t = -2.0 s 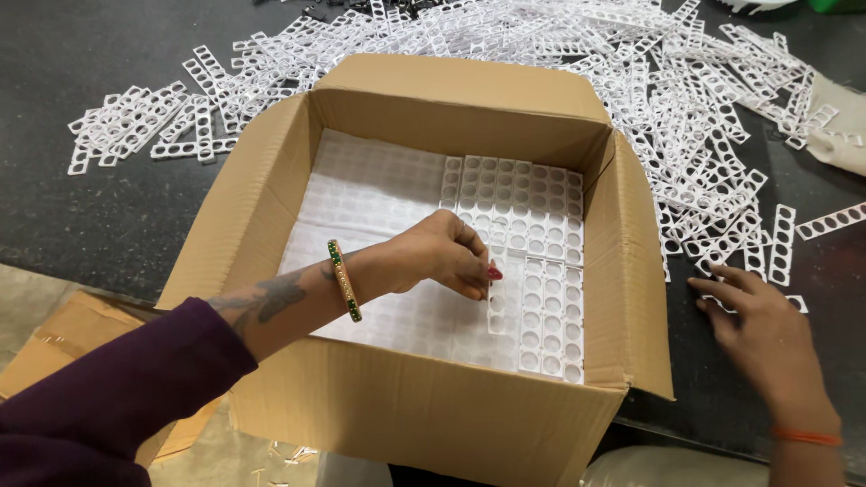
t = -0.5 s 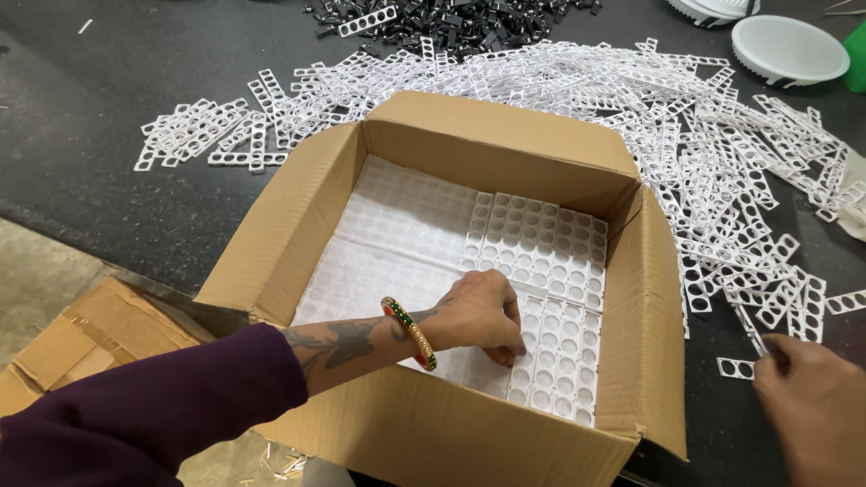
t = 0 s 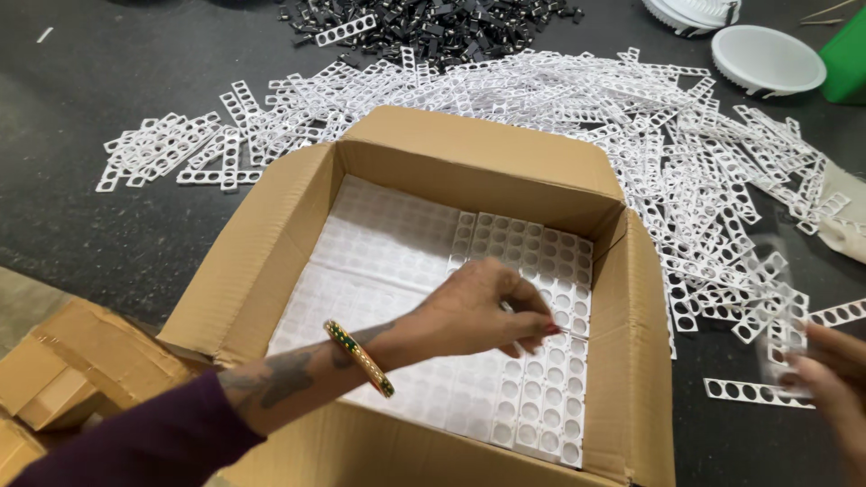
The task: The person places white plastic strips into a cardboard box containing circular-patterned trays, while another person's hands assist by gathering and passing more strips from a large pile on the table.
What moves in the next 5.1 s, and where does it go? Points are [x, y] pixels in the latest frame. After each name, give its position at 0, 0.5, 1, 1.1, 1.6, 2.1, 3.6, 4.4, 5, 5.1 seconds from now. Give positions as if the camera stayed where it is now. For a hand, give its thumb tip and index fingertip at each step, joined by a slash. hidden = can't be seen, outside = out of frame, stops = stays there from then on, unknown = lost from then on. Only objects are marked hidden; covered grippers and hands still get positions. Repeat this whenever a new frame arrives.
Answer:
white plastic strip with holes: [777, 314] [529, 277] [490, 373] [492, 375] stops
white plastic strip with holes: [758, 392] [758, 392] [758, 392] [758, 392] [777, 404] [686, 395] [477, 378] [472, 372] stops
white plastic strip with holes: [842, 314] [842, 314] [842, 314] [842, 314] [842, 314] [842, 314] [837, 313] [449, 333] [454, 363] [456, 364]
left hand: [551, 328]/[546, 332] [515, 296]/[513, 299] [481, 367]/[471, 365] [481, 371]/[474, 368] [485, 367]/[477, 366] [620, 327]/[630, 315] [477, 340]/[471, 341] [454, 302]/[452, 303] [450, 356]/[441, 349] [452, 360]/[444, 343]
right hand: [783, 373]/[782, 347] [676, 326]/[682, 308] [760, 412]/[743, 378] [756, 407]/[742, 379] [768, 395]/[761, 382] [654, 331]/[653, 302] [817, 345]/[824, 322] [724, 311]/[735, 303] [729, 324]/[731, 301] [738, 322]/[745, 305]

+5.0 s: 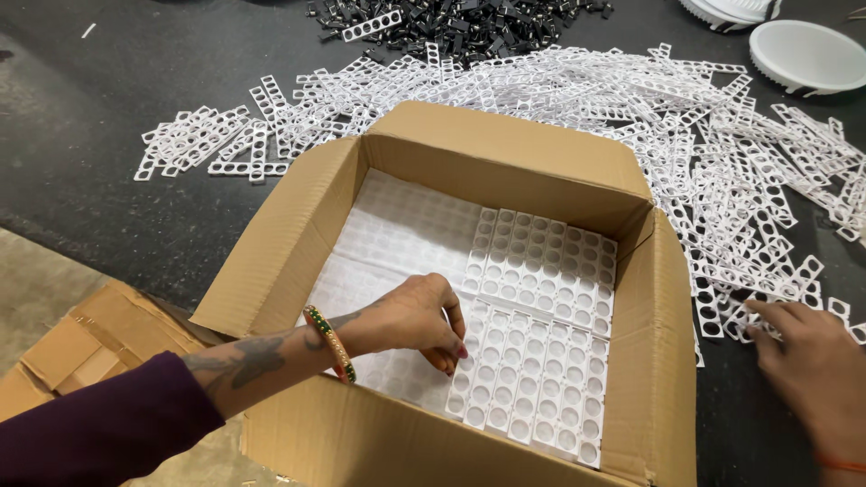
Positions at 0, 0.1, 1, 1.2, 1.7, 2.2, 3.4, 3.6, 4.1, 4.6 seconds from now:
white plastic strip with holes: hidden [775, 309] [609, 298] [635, 309] [506, 304] [442, 360] [440, 369] stops
bunch of white plastic strips: hidden hidden hidden hidden hidden [823, 342] [807, 378] [813, 398] [851, 409] [809, 392]
left hand: [461, 353]/[452, 346] [463, 357]/[455, 340] [583, 339]/[574, 299] [565, 302]/[569, 285] [507, 300]/[500, 308] [443, 335]/[431, 324] [449, 345]/[434, 335] [441, 342]/[429, 333] [426, 327]/[420, 321] [455, 317]/[445, 305]
right hand: [750, 329]/[753, 305] [761, 327]/[768, 309] [632, 323]/[627, 285] [618, 332]/[619, 316] [624, 319]/[631, 303] [801, 378]/[842, 383] [802, 389]/[837, 412] [813, 391]/[844, 383] [849, 396]/outside outside

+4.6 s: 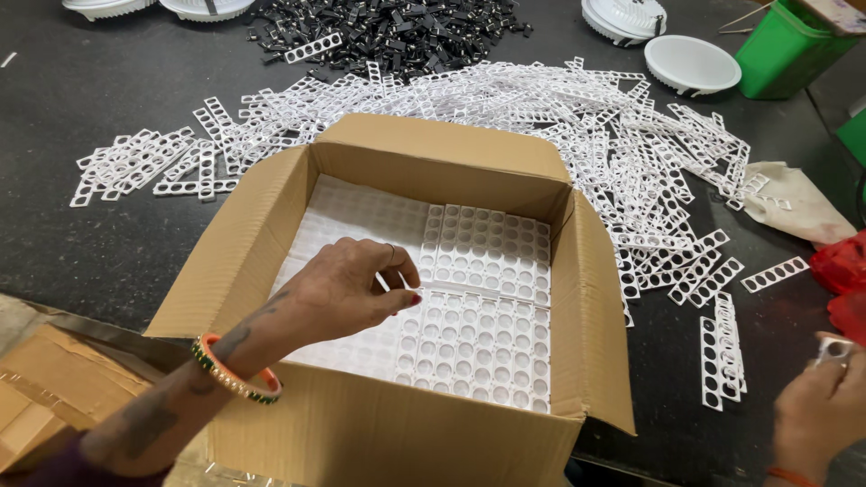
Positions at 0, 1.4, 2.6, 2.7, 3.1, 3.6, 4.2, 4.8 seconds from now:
bunch of white plastic strips: [731, 345] [742, 330] [693, 260] [676, 261] [749, 319] [745, 361] [745, 365] [709, 262]
white plastic strip with holes: hidden hidden [609, 285] [615, 293] [416, 248] [430, 231] [427, 238] [424, 239]
left hand: [417, 300]/[407, 291] [286, 312]/[295, 300] [613, 311]/[604, 283] [606, 291]/[608, 274] [394, 255]/[388, 258] [402, 243]/[393, 244] [411, 235]/[400, 240] [641, 312]/[633, 304]
right hand: [833, 369]/[811, 350] [723, 348]/[774, 354] [681, 258]/[679, 223] [668, 259]/[672, 221] [762, 319]/[731, 288] [761, 362]/[741, 327] [776, 356]/[753, 334] [710, 262]/[690, 236]

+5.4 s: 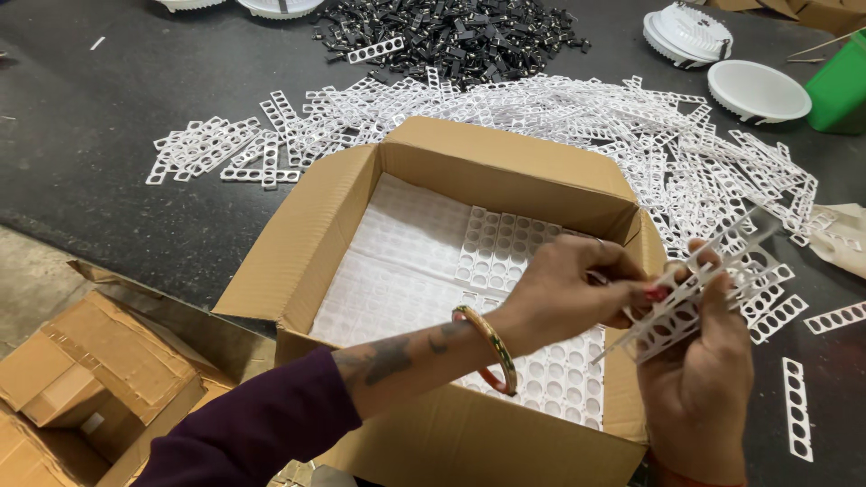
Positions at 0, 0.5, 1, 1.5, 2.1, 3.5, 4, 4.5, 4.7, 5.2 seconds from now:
white plastic strip with holes: hidden hidden hidden hidden hidden [444, 335] [449, 314] [448, 328] [451, 330] [453, 340]
bunch of white plastic strips: [704, 291] [759, 339] [766, 381] [769, 388] [759, 355] [487, 262] [490, 286] [503, 343] [507, 346] [526, 271]
white plastic strip with holes: [649, 300] [466, 243] [446, 243] [447, 243] [449, 245] [450, 222] stops
left hand: [648, 296]/[644, 290] [474, 231]/[470, 234] [445, 214]/[429, 220] [447, 219]/[434, 225] [455, 216]/[447, 220] [421, 327]/[410, 320] [428, 357]/[429, 350] [433, 357]/[435, 341] [443, 360]/[442, 351] [451, 347]/[446, 338]
right hand: [732, 280]/[697, 248] [798, 313]/[794, 280] [819, 339]/[812, 348] [825, 349]/[815, 361] [800, 313]/[800, 291] [454, 292]/[468, 296] [473, 296]/[485, 288] [502, 354]/[479, 333] [511, 355]/[481, 334] [513, 285]/[523, 290]

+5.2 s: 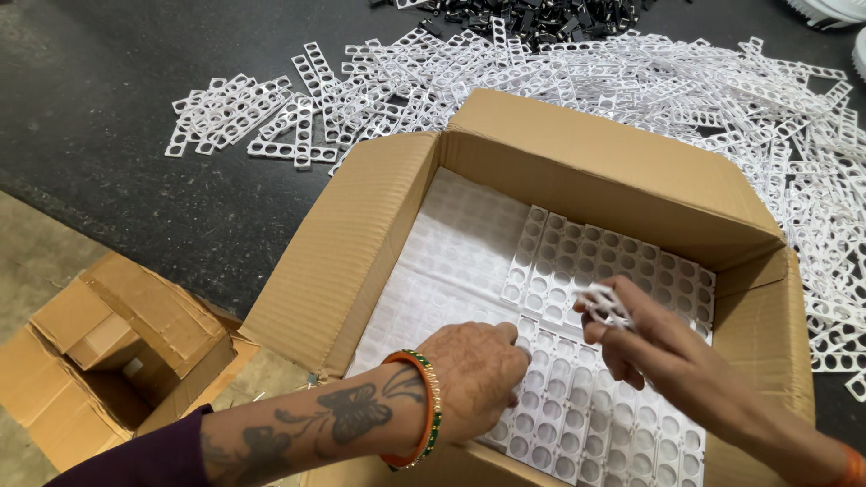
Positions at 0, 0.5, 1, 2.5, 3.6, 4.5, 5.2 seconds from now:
white plastic strip with holes: [511, 392] [512, 387] [487, 378] stops
bunch of white plastic strips: [606, 307] [620, 293] [629, 281] hidden hidden hidden hidden
white plastic strip with holes: hidden hidden hidden [521, 243] [490, 233] [490, 233] [500, 238]
white plastic strip with holes: hidden hidden hidden [494, 299] [496, 294] [463, 352] [463, 378]
left hand: [509, 400]/[501, 384] [502, 409]/[504, 399] [619, 349]/[595, 305] [476, 260]/[479, 254] [448, 301]/[434, 298] [449, 365]/[448, 360] [474, 365]/[476, 355]
right hand: [590, 327]/[597, 325] [605, 276]/[580, 295] [614, 263]/[586, 266] [499, 310]/[496, 303] [528, 247]/[520, 234] [492, 305]/[480, 294] [525, 227]/[506, 213]

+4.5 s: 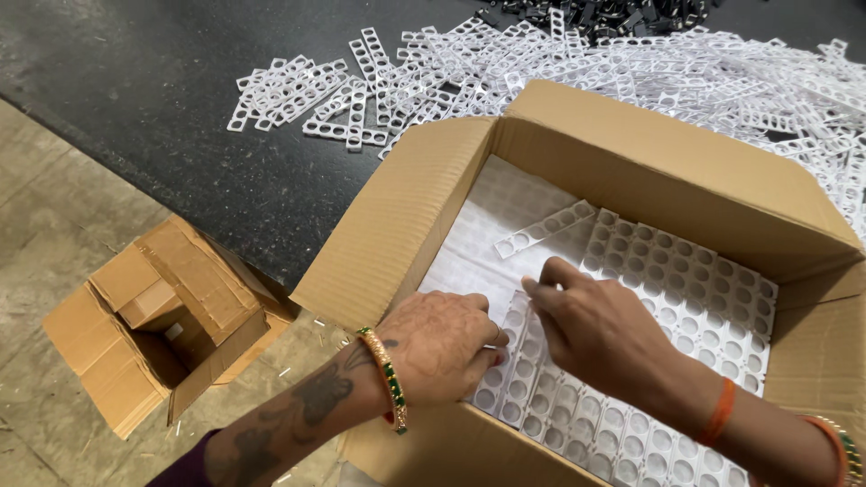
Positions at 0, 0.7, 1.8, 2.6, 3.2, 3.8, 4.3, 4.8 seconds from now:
white plastic strip with holes: [544, 230] [553, 236] [584, 259] [586, 250] [588, 243] stops
white plastic strip with holes: [503, 349] [504, 378] [503, 366] stops
white plastic strip with holes: hidden hidden outside outside [704, 319] [516, 318] [479, 353] [476, 343]
left hand: [495, 361]/[492, 356] [521, 364]/[522, 354] [567, 300]/[567, 261] [730, 366]/[728, 316] [640, 334]/[647, 308] [482, 386]/[487, 336] [453, 383]/[451, 356] [395, 347]/[411, 329]
right hand: [540, 304]/[527, 292] [580, 226]/[561, 210] outside outside [732, 311]/[718, 278] [542, 282]/[529, 266] [510, 303]/[485, 279] outside

